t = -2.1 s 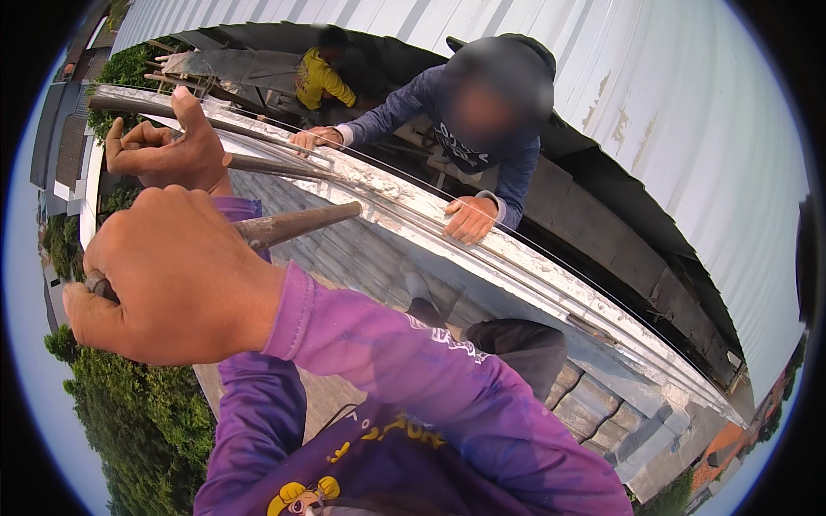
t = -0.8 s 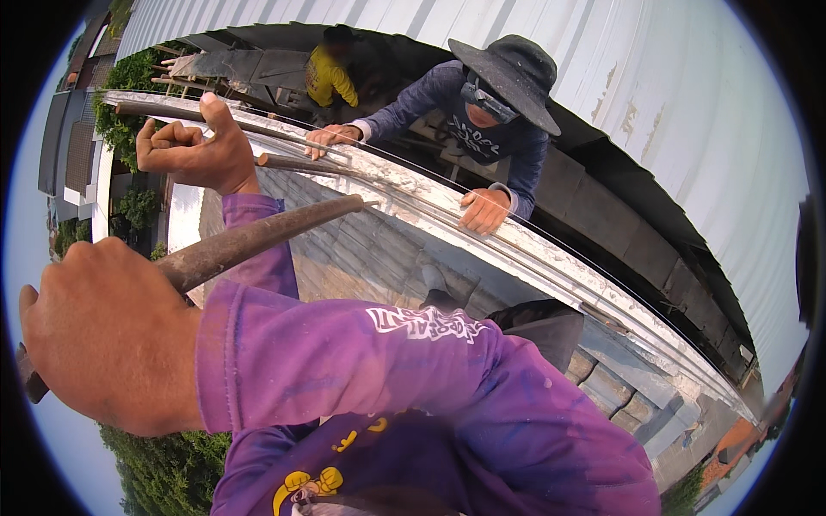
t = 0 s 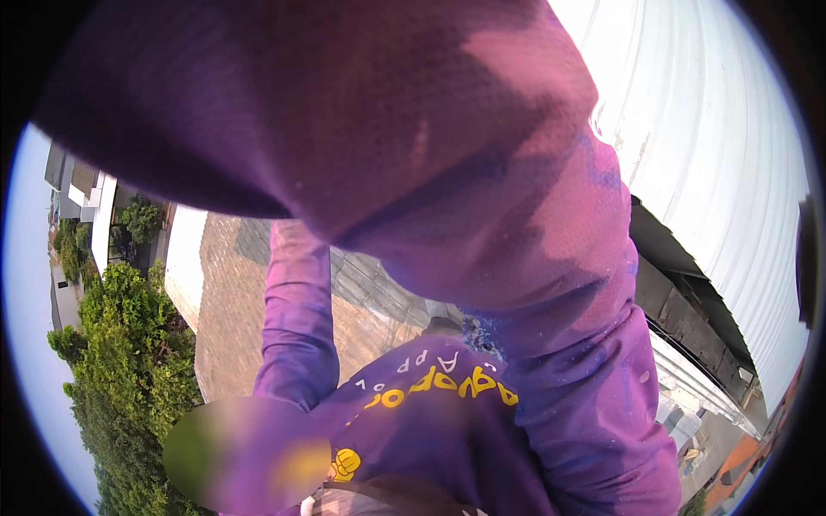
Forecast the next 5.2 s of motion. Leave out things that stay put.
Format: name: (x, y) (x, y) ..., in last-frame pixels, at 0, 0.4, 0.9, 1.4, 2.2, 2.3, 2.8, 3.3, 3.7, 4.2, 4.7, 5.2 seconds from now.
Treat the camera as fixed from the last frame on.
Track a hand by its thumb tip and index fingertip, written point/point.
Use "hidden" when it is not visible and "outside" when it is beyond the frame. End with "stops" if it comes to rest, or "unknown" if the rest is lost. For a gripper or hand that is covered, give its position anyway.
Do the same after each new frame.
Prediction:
rusty metal pipe: hidden hidden (157, 143) (349, 204) (364, 205) (363, 207) (399, 251) (471, 279) (461, 269) (463, 265) (465, 277) (481, 277)
left hand: (299, 100)/(249, 109) (310, 82)/(258, 92) (298, 94)/(253, 99) (266, 97)/(219, 113) (247, 79)/(215, 91) (245, 80)/(214, 92) (213, 83)/(195, 98) (219, 92)/(198, 107) (264, 80)/(230, 94) (307, 77)/(265, 79) (289, 98)/(252, 100) (282, 83)/(232, 92)
right hand: (266, 99)/(276, 96) (94, 123)/(123, 98) (172, 178)/(194, 170) (225, 234)/(242, 223) (242, 237)/(244, 224) (244, 247)/(252, 234) (364, 373)/(357, 347) (501, 399)/(496, 380) (507, 344)/(450, 322) (479, 308)/(505, 289) (507, 334)/(511, 309) (528, 323)/(529, 303)

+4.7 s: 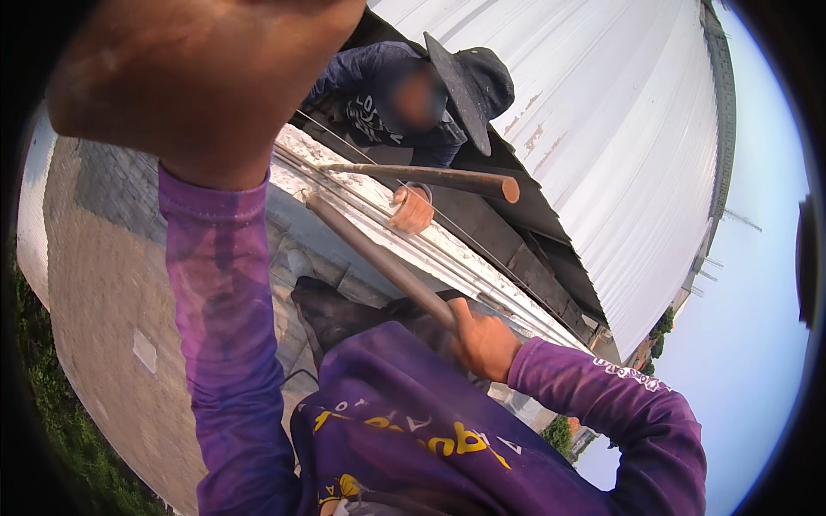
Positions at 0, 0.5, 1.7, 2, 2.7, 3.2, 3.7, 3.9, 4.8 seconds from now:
rusty metal pipe: (398, 273) (398, 263) (383, 245) (389, 239) (380, 253) (375, 252) (385, 234) (390, 235) (464, 270)
right hand: (457, 339)/(457, 312) (454, 313)/(453, 291) (432, 282)/(436, 268) (430, 275)/(441, 250) (430, 258)/(443, 230) (423, 260)/(436, 229) (414, 273)/(425, 251) (424, 270)/(430, 246) (485, 308)/(489, 284)

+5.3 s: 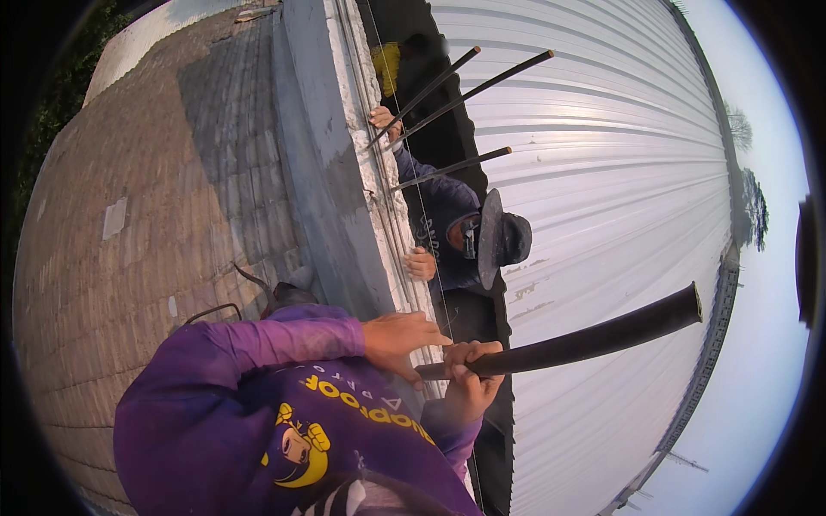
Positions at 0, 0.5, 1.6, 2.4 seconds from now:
rusty metal pipe: (542, 353) (463, 321) (456, 240) (419, 156)
left hand: (428, 374)/(436, 344) (381, 262)/(372, 251) (365, 227)/(360, 240) (408, 256)/(397, 260)
right hand: (457, 369)/(469, 358) (599, 439)/(639, 380) (511, 271)/(499, 247) (459, 149)/(438, 146)

